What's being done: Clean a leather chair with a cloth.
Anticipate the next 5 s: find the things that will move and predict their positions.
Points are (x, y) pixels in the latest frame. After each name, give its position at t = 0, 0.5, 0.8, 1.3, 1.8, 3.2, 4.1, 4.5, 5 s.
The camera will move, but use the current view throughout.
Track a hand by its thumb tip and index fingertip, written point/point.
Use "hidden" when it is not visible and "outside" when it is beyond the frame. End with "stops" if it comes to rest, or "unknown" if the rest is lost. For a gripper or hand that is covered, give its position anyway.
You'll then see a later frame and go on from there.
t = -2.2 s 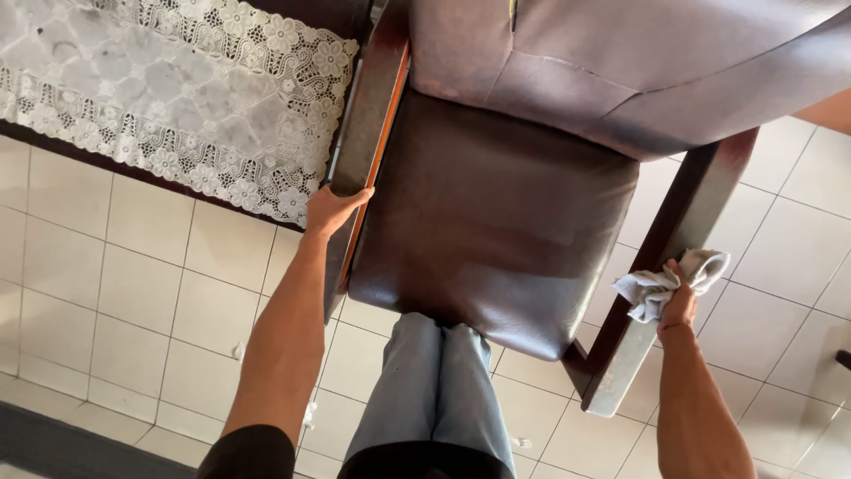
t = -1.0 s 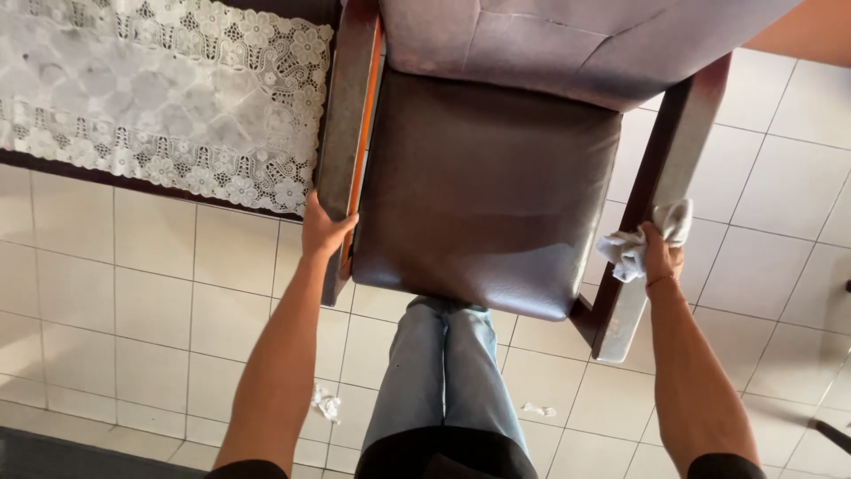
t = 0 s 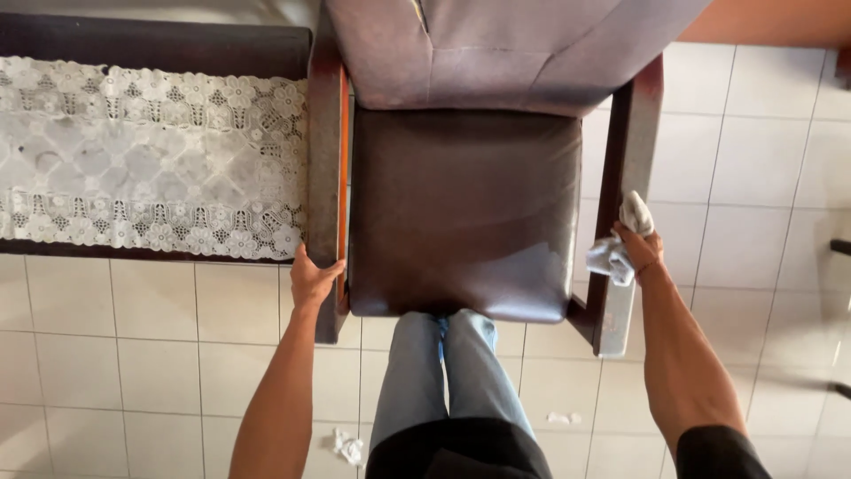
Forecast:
dark brown leather armchair: (473, 160) (472, 159) (464, 123) stops
white cleaning cloth: (621, 241) (619, 254) (607, 347) outside outside outside outside outside outside
left hand: (345, 260)/(303, 243) (353, 266)/(303, 249) (398, 352)/(363, 336) (531, 417)/(518, 408) outside outside outside outside outside
right hand: (617, 226)/(625, 224) (614, 240)/(626, 232) (605, 336)/(613, 329) outside outside outside outside outside outside

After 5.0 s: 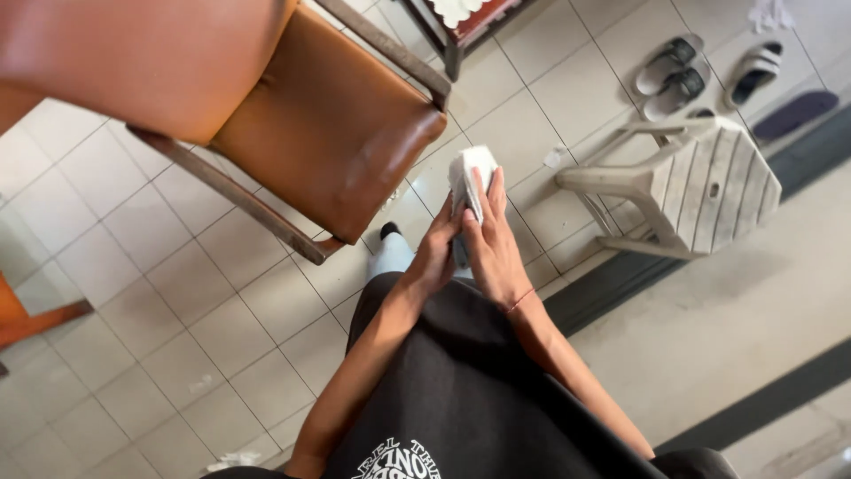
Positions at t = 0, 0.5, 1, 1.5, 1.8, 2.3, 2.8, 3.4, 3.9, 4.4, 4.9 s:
white cleaning cloth: (473, 182) (439, 159) (380, 103) outside (403, 51) (400, 60) (435, 82) (438, 94) (428, 95) (435, 90) (404, 72)
left hand: (462, 205)/(474, 180) (408, 153)/(423, 139) (343, 99)/(352, 93) (348, 127)/(357, 127) (425, 133)/(428, 135) (421, 132)/(420, 136) (455, 168)/(455, 174) (480, 162)/(479, 160) (480, 165)/(481, 160) (463, 150)/(463, 143) (454, 142)/(454, 134)
right hand: (468, 215)/(477, 174) (484, 134)/(509, 93) (398, 92)/(386, 103) (407, 11)/outside (415, 59)/(410, 40) (396, 66)/(399, 32) (445, 111)/(431, 108) (447, 114)/(440, 107) (446, 108)/(425, 113) (451, 104)/(433, 106) (415, 84)/(403, 55)

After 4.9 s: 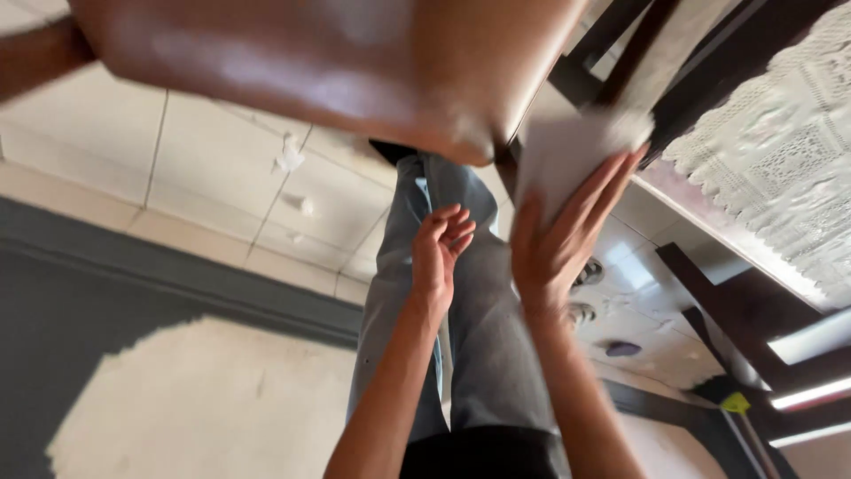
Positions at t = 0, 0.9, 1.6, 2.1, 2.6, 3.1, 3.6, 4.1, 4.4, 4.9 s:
white cleaning cloth: (572, 160) (639, 104) (628, 116) (693, 21) outside outside outside outside outside outside
left hand: (443, 220)/(457, 211) (448, 222)/(458, 215) (487, 174)/(501, 180) (526, 172)/(525, 181) (531, 173)/(529, 188) (551, 168)/(549, 171) (544, 179)/(545, 183) (543, 186)/(542, 187) (528, 196)/(531, 198) (536, 186)/(534, 190)
right hand: (543, 188)/(617, 162) (593, 117)/(684, 101) (584, 135)/(695, 100) (634, 56)/(760, 7) (648, 13)/outside outside outside outside unknown

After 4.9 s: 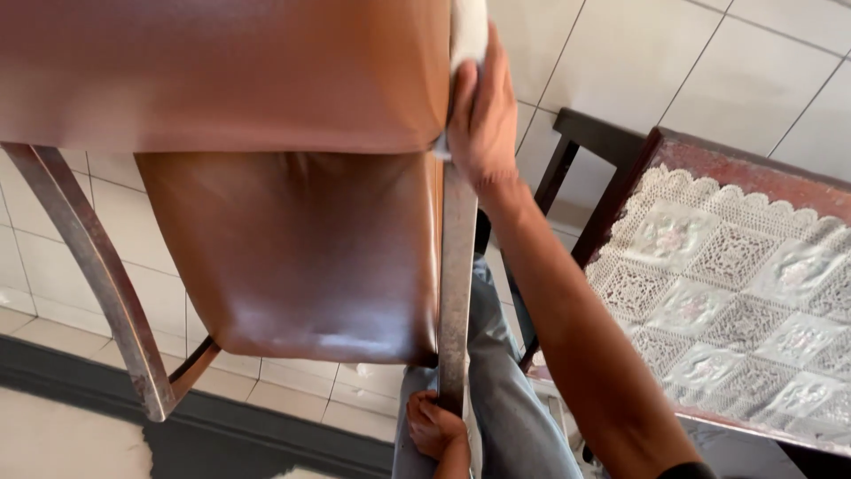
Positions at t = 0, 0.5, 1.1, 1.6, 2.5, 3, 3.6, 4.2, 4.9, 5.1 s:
white cleaning cloth: (465, 67) (455, 88) (442, 152) (453, 163) (445, 145) (464, 162) (451, 161) (468, 134) (448, 161) (457, 175)
right hand: (472, 78)/(493, 41) (465, 66)/(472, 13) (440, 153)/(462, 91) (443, 159)/(460, 110) (432, 150)/(463, 77) (477, 200)/(469, 100) (473, 150)/(492, 111) (485, 103)/(490, 66) (448, 183)/(474, 156) (452, 190)/(478, 164)

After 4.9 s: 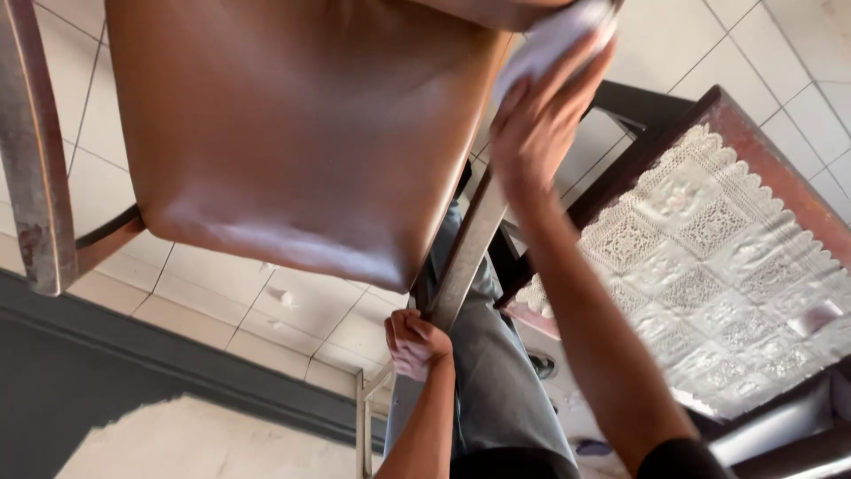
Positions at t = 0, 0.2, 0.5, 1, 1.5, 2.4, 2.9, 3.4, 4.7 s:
white cleaning cloth: (552, 49) (547, 72) (540, 96) (544, 87) (558, 53) (517, 140) (495, 156) (464, 188) (427, 336)
left hand: (409, 324)/(418, 320) (409, 325)/(419, 321) (408, 326)/(418, 322) (409, 327)/(419, 325) (411, 327)/(421, 327) (411, 324)/(423, 321) (411, 317)/(422, 320) (408, 316)/(420, 320) (371, 332)/(377, 324)
right hand: (535, 79)/(590, 47) (529, 91)/(582, 63) (514, 110)/(593, 90) (533, 96)/(596, 65) (542, 55)/(625, 37) (489, 142)/(551, 134) (480, 155)/(525, 146) (460, 202)/(506, 188) (407, 336)/(454, 325)

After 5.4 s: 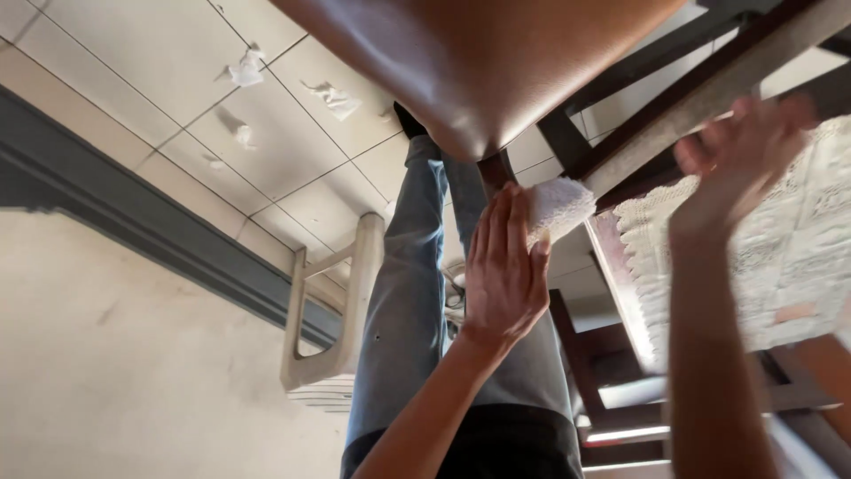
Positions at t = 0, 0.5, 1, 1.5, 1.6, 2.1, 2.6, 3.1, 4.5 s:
white cleaning cloth: (555, 210) (548, 184) (508, 188) (484, 225) (483, 215) (492, 193) (495, 194) (476, 173) (510, 243)
left hand: (537, 239)/(526, 195) (512, 173)/(468, 169) (482, 190)/(510, 185) (477, 195)/(530, 163) (481, 181)/(520, 155) (467, 186)/(504, 164) (458, 196)/(482, 165) (473, 156)/(501, 142) (494, 221)/(511, 191)
right hand: (773, 119)/(769, 108) (768, 15)/outside (772, 9)/outside (753, 43)/outside (760, 29)/outside (748, 19)/outside (749, 7)/outside (752, 1)/outside (756, 15)/outside

